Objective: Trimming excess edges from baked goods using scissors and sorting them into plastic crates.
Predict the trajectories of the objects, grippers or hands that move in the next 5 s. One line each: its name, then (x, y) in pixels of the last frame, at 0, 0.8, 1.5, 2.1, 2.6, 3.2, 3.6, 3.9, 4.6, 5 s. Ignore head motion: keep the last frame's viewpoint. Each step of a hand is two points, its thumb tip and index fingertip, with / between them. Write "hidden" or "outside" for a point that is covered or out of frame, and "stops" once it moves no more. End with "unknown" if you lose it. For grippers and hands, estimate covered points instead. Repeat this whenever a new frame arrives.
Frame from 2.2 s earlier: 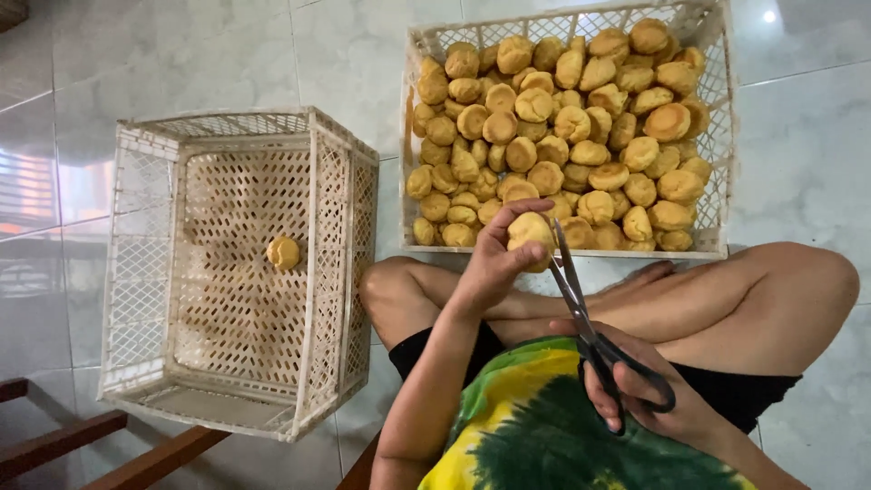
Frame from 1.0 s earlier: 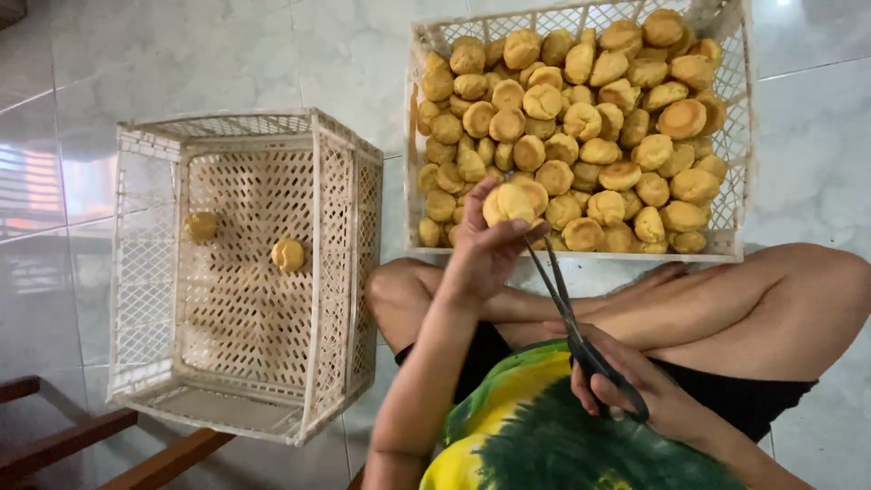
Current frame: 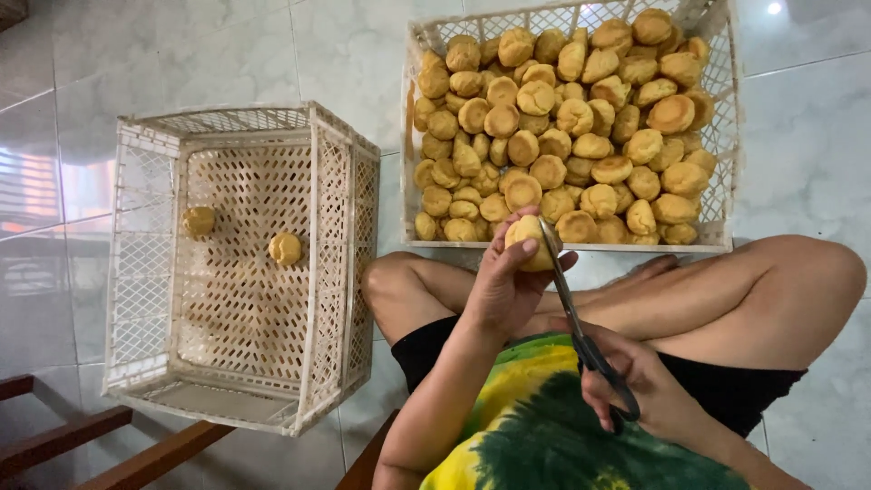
black-handled scissors: (581, 340) (574, 358) (594, 321) (582, 345) (582, 360) (590, 362) (592, 359) (585, 363) (609, 328) (596, 335)
golden puff pastry: (531, 242) (375, 238) (184, 287) stops
golden puff pastry: (435, 200) (435, 200) (441, 190) (506, 231) (504, 245) (519, 253) (536, 282) (525, 273) (196, 244) (196, 244)
golden puff pastry: (446, 171) (446, 171) (446, 171) (446, 171) (446, 171) (446, 171) (446, 171) (446, 171) (445, 166) (476, 184)
left hand: (532, 247)/(533, 211) (398, 270)/(369, 233) (451, 201)/(431, 184) (485, 220)/(504, 196) (500, 234)/(503, 206) (536, 270)/(527, 216) (538, 320)/(554, 232) (522, 310)/(540, 213) (448, 184)/(452, 160) (451, 180)/(462, 162)
right hand: (585, 370)/(554, 323) (603, 382)/(545, 355) (609, 338)/(565, 313) (609, 381)/(550, 331) (604, 399)/(551, 344) (608, 395)/(560, 347) (635, 389)/(558, 347) (604, 394)/(555, 357) (643, 358)/(581, 329) (603, 359)/(562, 322)

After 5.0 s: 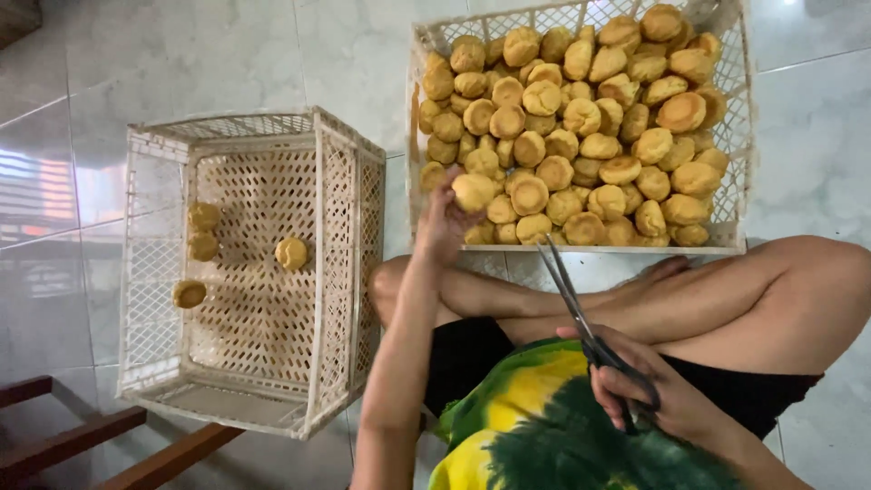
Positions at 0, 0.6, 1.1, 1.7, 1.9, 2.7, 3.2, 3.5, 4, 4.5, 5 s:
black-handled scissors: (593, 343) (583, 362) (591, 361) (591, 372) (591, 371) (588, 363) (611, 349) (592, 343) (596, 347) (597, 359) (580, 362)
golden puff pastry: (472, 192) (508, 241) (537, 267) (511, 250) (523, 257) (525, 283) (344, 292) (211, 299) stops
golden puff pastry: (431, 177) (431, 177) (431, 177) (431, 177) (431, 177) (431, 177) (431, 177) (426, 181) (443, 188) (460, 205) (498, 243)
left hand: (448, 188)/(459, 169) (512, 231)/(510, 202) (538, 255)/(541, 227) (506, 233)/(516, 212) (522, 244)/(526, 219) (530, 321)/(557, 242) (332, 250)/(249, 213) (435, 188)/(418, 174) (450, 206)/(437, 185) (458, 210)/(446, 178) (487, 228)/(492, 206)
right hand: (600, 368)/(560, 330) (599, 397)/(555, 341) (609, 392)/(563, 341) (614, 411)/(559, 357) (615, 406)/(559, 354) (635, 396)/(558, 355) (651, 375)/(585, 352) (629, 367)/(566, 344) (618, 368)/(566, 340) (611, 383)/(565, 349) (604, 404)/(554, 349)

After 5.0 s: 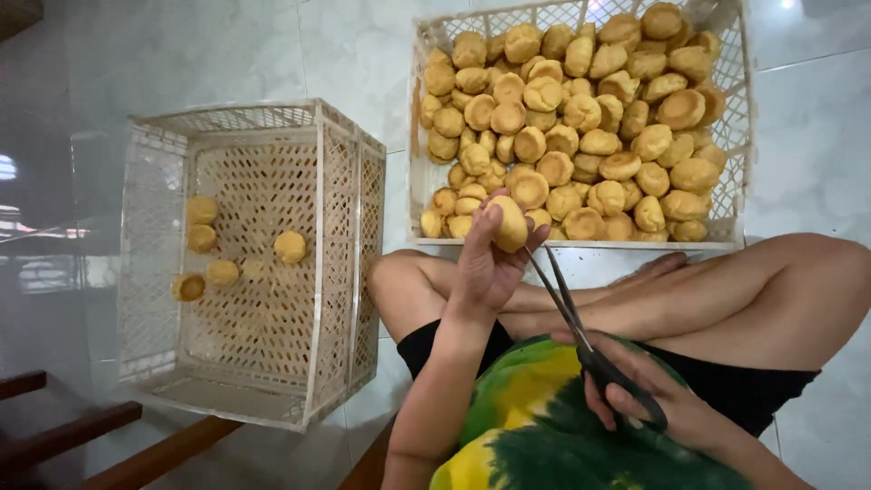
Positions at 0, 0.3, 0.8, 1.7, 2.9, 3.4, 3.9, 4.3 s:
black-handled scissors: (584, 346) (584, 349) (589, 356) (588, 352) (606, 332) (587, 350) (590, 345) (600, 344)
golden puff pastry: (506, 223) (519, 238) (528, 250) (516, 267) (220, 209) stops
golden puff pastry: hidden hidden hidden hidden (528, 200) (513, 217) (543, 246) (536, 245)
left hand: (494, 212)/(499, 191) (503, 224)/(516, 202) (521, 243)/(527, 216) (518, 306)/(536, 225) (505, 221)/(516, 168) (507, 210)/(507, 181) (540, 241)/(540, 215) (553, 273)/(546, 218)
right hand: (608, 385)/(558, 334) (604, 390)/(557, 336) (597, 401)/(563, 341) (642, 378)/(558, 356) (620, 360)/(574, 317) (602, 382)/(557, 332) (584, 380)/(564, 324) (641, 381)/(566, 335)

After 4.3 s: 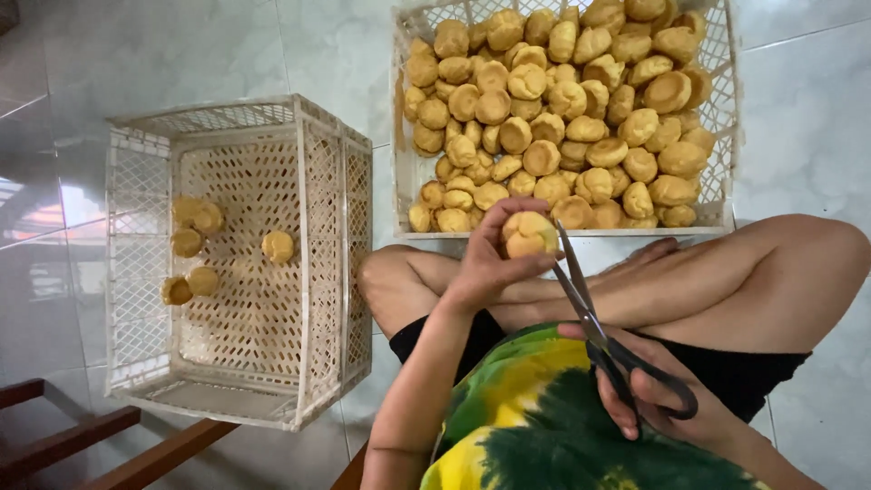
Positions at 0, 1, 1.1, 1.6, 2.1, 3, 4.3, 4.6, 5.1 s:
black-handled scissors: (596, 335) (608, 318) (612, 317) (575, 324) (576, 330) (589, 333) (578, 334) (581, 337) (588, 336)
golden puff pastry: (528, 237) (206, 250) stops
golden puff pastry: hidden hidden hidden (496, 202) (498, 209) (522, 253) (241, 241) stops
golden puff pastry: hidden hidden hidden (447, 207) (447, 207) (447, 207) (492, 206) (502, 216) (514, 238)
left hand: (548, 264)/(540, 209) (468, 207)/(459, 184) (466, 207)/(453, 171) (483, 188)/(495, 168) (502, 205)/(500, 178) (533, 289)/(550, 221) (485, 200)/(489, 170) (497, 208)/(505, 182) (531, 254)/(523, 205)
right hand: (638, 370)/(563, 326) (638, 338)/(581, 312) (641, 336)/(583, 313) (592, 358)/(550, 313) (595, 365)/(550, 316) (629, 363)/(559, 328) (600, 369)/(549, 320) (600, 369)/(554, 320) (617, 370)/(558, 325)

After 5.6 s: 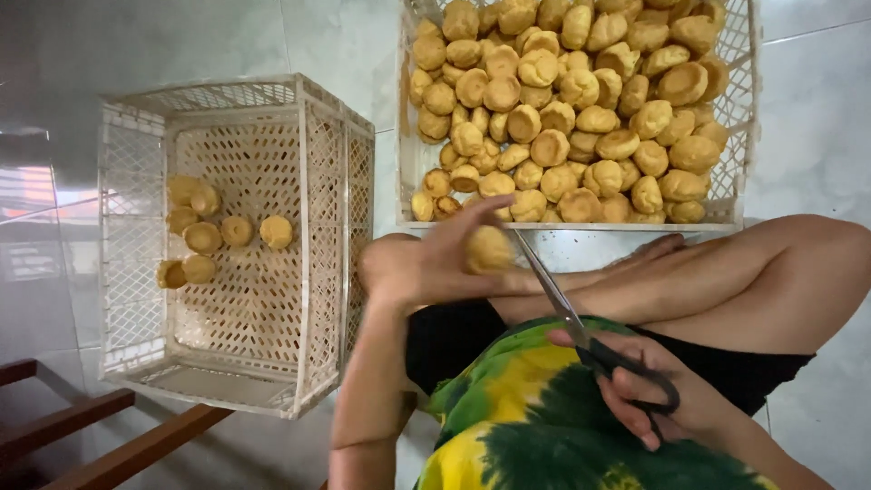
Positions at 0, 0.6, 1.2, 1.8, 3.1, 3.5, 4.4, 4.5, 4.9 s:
black-handled scissors: (581, 339) (603, 315) (590, 314) (589, 341) (601, 338) (591, 342) (600, 319) (588, 318) (582, 342)
golden puff pastry: (490, 250) (205, 228) stops
golden puff pastry: (437, 181) (472, 176) (507, 172) (513, 207) (532, 249) (518, 261) (189, 207) stops
golden puff pastry: hidden hidden hidden (465, 180) (465, 180) (465, 180) (482, 180) (490, 197) (500, 210)
left hand: (488, 276)/(493, 191) (445, 186)/(441, 166) (514, 215)/(487, 177) (515, 201)/(502, 175) (534, 290)/(551, 203) (507, 300)/(547, 201) (479, 196)/(469, 161) (487, 203)/(475, 170) (485, 194)/(492, 173)
right hand: (623, 363)/(554, 339) (638, 340)/(572, 314) (605, 339)/(559, 303) (608, 379)/(562, 324) (658, 379)/(566, 335) (644, 373)/(562, 350) (624, 344)/(573, 314) (611, 348)/(561, 311) (604, 376)/(553, 323)

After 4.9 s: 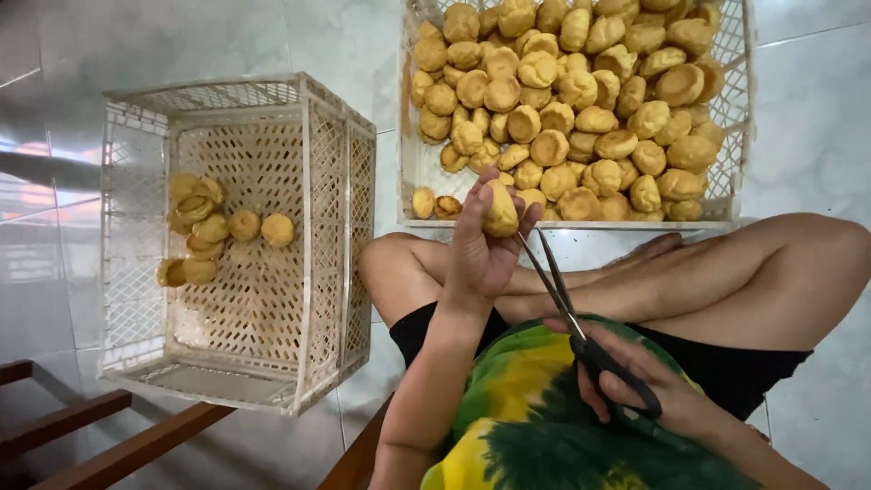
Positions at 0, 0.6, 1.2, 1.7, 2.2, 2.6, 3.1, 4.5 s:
black-handled scissors: (578, 338) (584, 345) (581, 336) (588, 340) (589, 336) (610, 324) (604, 315) (586, 353)
golden puff pastry: (498, 208) (502, 220) (529, 242) (519, 231) (525, 253) (275, 216) (264, 268) (264, 268)
golden puff pastry: (423, 201) (423, 201) (423, 201) (423, 201) (423, 201) (423, 201) (423, 205) (497, 228)
left hand: (483, 193)/(490, 172) (486, 202)/(494, 185) (518, 227)/(523, 208) (534, 247)/(533, 200) (540, 289)/(552, 207) (322, 225)/(273, 185) (427, 196)/(422, 199) (489, 220)/(490, 190)
right hand: (599, 370)/(550, 320) (603, 378)/(554, 330) (593, 365)/(554, 321) (639, 372)/(559, 334) (635, 352)/(559, 333) (665, 340)/(582, 337) (639, 336)/(579, 317) (612, 392)/(556, 337)

